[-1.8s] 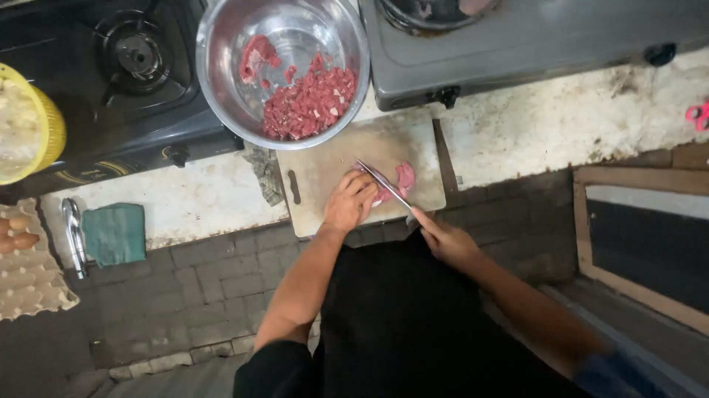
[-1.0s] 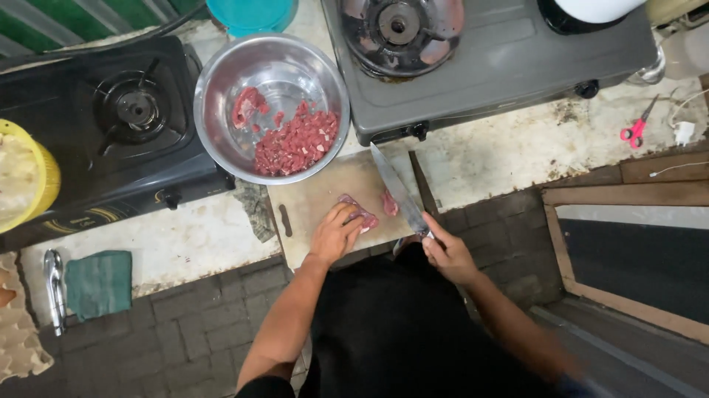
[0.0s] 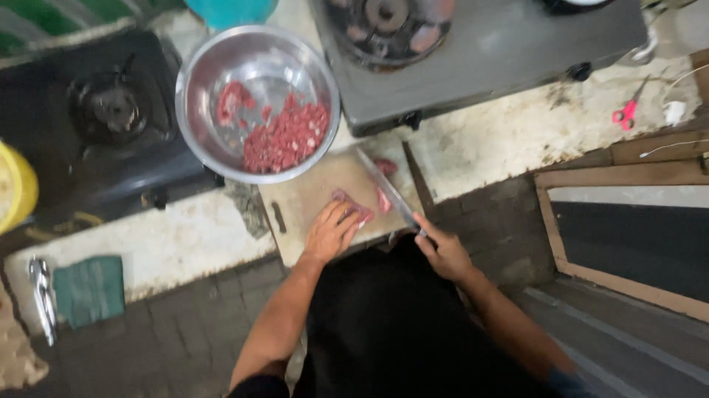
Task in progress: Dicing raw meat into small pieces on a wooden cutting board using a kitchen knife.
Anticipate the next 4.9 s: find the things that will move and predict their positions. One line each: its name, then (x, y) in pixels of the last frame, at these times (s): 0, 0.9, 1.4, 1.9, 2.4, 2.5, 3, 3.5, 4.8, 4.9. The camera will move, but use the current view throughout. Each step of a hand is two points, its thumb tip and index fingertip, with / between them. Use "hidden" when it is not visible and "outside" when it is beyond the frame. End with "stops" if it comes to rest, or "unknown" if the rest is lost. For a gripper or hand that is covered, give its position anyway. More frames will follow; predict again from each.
kitchen knife: (392, 196) (369, 215) (372, 216) (370, 215) (377, 221) (382, 224) (394, 201) (400, 223) (409, 215) (409, 219)
fatty marbled strip of raw meat: (353, 207) (351, 208) (350, 206) (349, 206) (347, 209) (346, 211) (341, 218) (341, 220) (313, 204) (312, 204)
left hand: (357, 223)/(359, 213) (350, 218)/(357, 213) (351, 214)/(356, 211) (353, 215)/(356, 210) (350, 215)/(351, 214) (349, 217)/(347, 215) (347, 211)/(343, 206) (338, 200)/(335, 198) (347, 202)/(340, 198) (347, 203)/(343, 199)
right hand: (419, 238)/(415, 214) (409, 253)/(396, 233) (411, 254)/(397, 232) (408, 253)/(396, 234) (411, 257)/(399, 233) (416, 258)/(405, 233) (424, 233)/(416, 208) (431, 260)/(423, 233) (435, 253)/(430, 227) (438, 256)/(432, 231)

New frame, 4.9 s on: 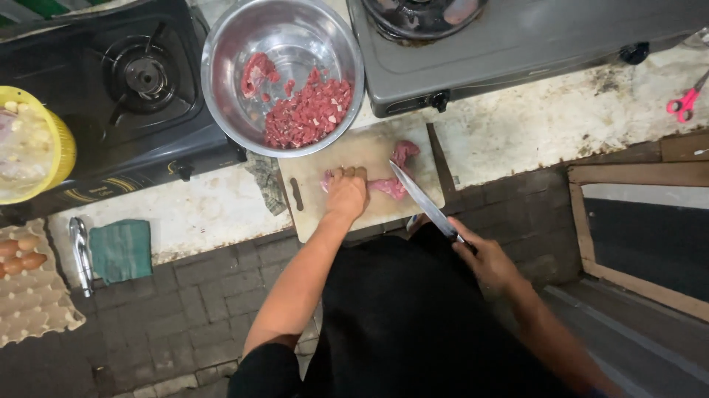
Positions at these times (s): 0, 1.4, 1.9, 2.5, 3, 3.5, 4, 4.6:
kitchen knife: (427, 205) (435, 189) (413, 202) (401, 196) (382, 177) (422, 208) (415, 197) (390, 186)
broad piece of raw red meat: (402, 156) (424, 153) stops
thin pink strip of raw meat: (387, 188) (389, 189) (384, 186) (381, 184) (380, 181) (380, 180) (378, 180) (376, 173)
left hand: (365, 185)/(361, 180) (380, 172)/(385, 165) (383, 189)/(380, 185) (387, 193)/(386, 189) (386, 191)/(385, 186) (386, 192)/(384, 187) (386, 196)/(387, 194) (384, 191)/(384, 190)
right hand: (454, 244)/(450, 218) (452, 236)/(451, 208) (435, 245)/(431, 219) (436, 236)/(425, 213) (419, 211)/(402, 188) (461, 248)/(449, 227) (453, 239)/(442, 214) (431, 221)/(416, 199)

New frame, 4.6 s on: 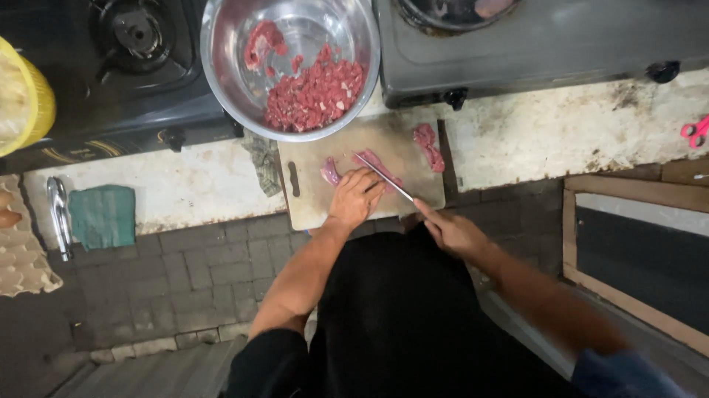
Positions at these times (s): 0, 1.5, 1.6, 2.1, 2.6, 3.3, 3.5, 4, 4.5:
kitchen knife: (391, 182) (468, 205) (470, 206) (461, 199) (428, 200) (478, 198) (477, 202) (454, 187) (405, 191)
broad piece of raw red meat: (430, 148) (430, 148) (430, 148) (430, 148) (430, 148) (434, 151) (442, 155) (391, 147) (348, 175)
thin pink strip of raw meat: (378, 168) (404, 158) (399, 145) (403, 168) (390, 171) stops
left hand: (384, 187)/(384, 186) (412, 165)/(408, 158) (405, 147)/(406, 142) (407, 177)/(406, 161) (376, 175)/(379, 167) (445, 163)/(447, 160) (454, 169)/(450, 167) (394, 135)/(393, 126) (363, 172)/(355, 161)
right hand: (429, 224)/(416, 199) (472, 256)/(482, 233) (475, 259)/(485, 237) (466, 248)/(476, 221) (449, 248)/(450, 220) (473, 252)/(489, 226) (474, 256)/(491, 232) (461, 242)/(473, 216) (429, 235)/(423, 208)

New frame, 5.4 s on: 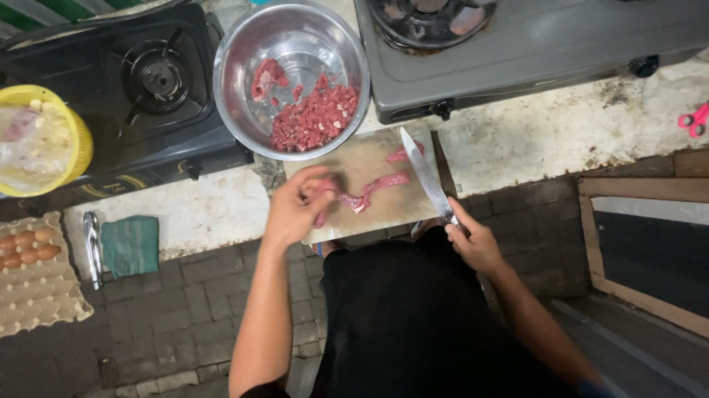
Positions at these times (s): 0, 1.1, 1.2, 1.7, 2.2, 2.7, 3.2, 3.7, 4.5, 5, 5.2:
kitchen knife: (430, 184) (471, 198) (478, 197) (468, 186) (453, 182) (453, 195) (453, 209) (456, 206) (447, 194) (439, 171) (446, 197)
broad piece of raw red meat: (321, 199) (421, 201) (422, 200) (429, 186) (425, 179) (425, 179) (425, 179) (425, 179) (429, 186) stops
thin pink strip of raw meat: (385, 182) (385, 182) (385, 182) (385, 182) (385, 182) (403, 177) (422, 172) stops
short strip of raw red meat: (402, 154) (402, 154) (402, 154) (402, 154) (402, 154) (402, 154) (412, 149) (381, 145) stops
left hand: (332, 195)/(328, 168) (438, 193)/(438, 192) (440, 187)/(443, 184) (432, 207)/(436, 185) (417, 221)/(416, 207) (401, 203)/(399, 190) (406, 156)/(409, 145) (403, 174)/(406, 161) (428, 182)/(430, 175) stops
right hand: (451, 227)/(452, 201) (476, 247)/(487, 223) (482, 247)/(495, 224) (475, 238)/(486, 212) (463, 233)/(471, 208) (462, 243)/(470, 216) (460, 257)/(470, 231) (462, 253)/(472, 225) (456, 248)/(457, 221) (449, 225)/(449, 197) (458, 253)/(461, 224)

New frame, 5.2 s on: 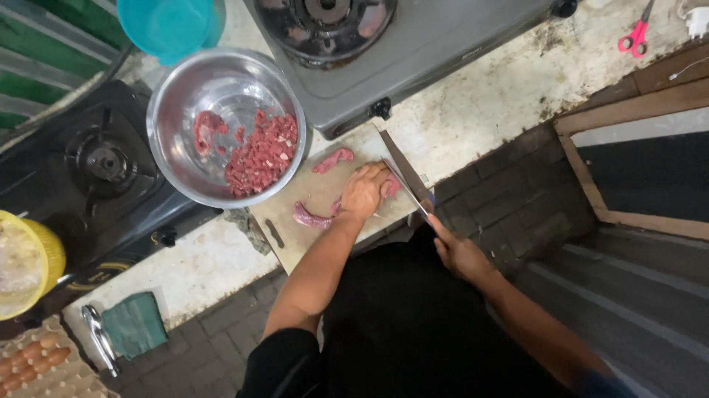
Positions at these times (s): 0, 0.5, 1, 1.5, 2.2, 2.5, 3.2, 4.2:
kitchen knife: (410, 193) (409, 198) (393, 175) (415, 207) (388, 179) (410, 208) (442, 208) (414, 200)
left hand: (391, 181)/(389, 174) (389, 184)/(389, 180) (390, 182)/(388, 178) (388, 191)/(387, 187) (390, 189)/(386, 187) (388, 191)/(386, 188) (387, 177)/(390, 174) (378, 196)/(379, 191)
right hand: (438, 244)/(432, 216) (438, 245)/(429, 217) (419, 222)/(410, 195) (449, 255)/(440, 226) (412, 222)/(404, 196) (441, 255)/(432, 225) (460, 254)/(464, 224) (438, 242)/(435, 213)

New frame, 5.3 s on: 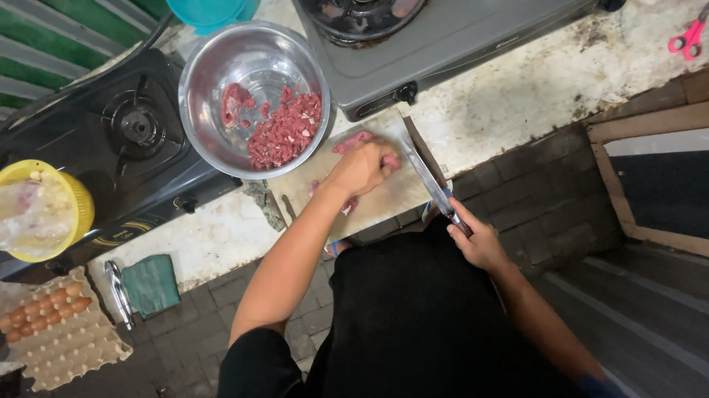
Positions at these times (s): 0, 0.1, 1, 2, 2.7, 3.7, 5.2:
kitchen knife: (429, 182) (428, 182) (431, 184) (408, 195) (417, 195) (402, 194) (380, 177)
broad piece of raw red meat: (389, 163) (378, 173) (378, 173) (371, 177) (380, 176) (381, 180) (371, 180)
left hand: (394, 171)/(397, 169) (385, 175)/(388, 170) (378, 181)/(378, 173) (366, 185)/(365, 181) (382, 192)/(374, 164) (384, 186)/(378, 182) (379, 190)/(376, 183)
right hand: (451, 230)/(451, 201) (451, 230)/(451, 201) (453, 230)/(453, 201) (441, 235)/(435, 207) (445, 237)/(440, 209) (440, 233)/(426, 210) (415, 213)/(403, 185)

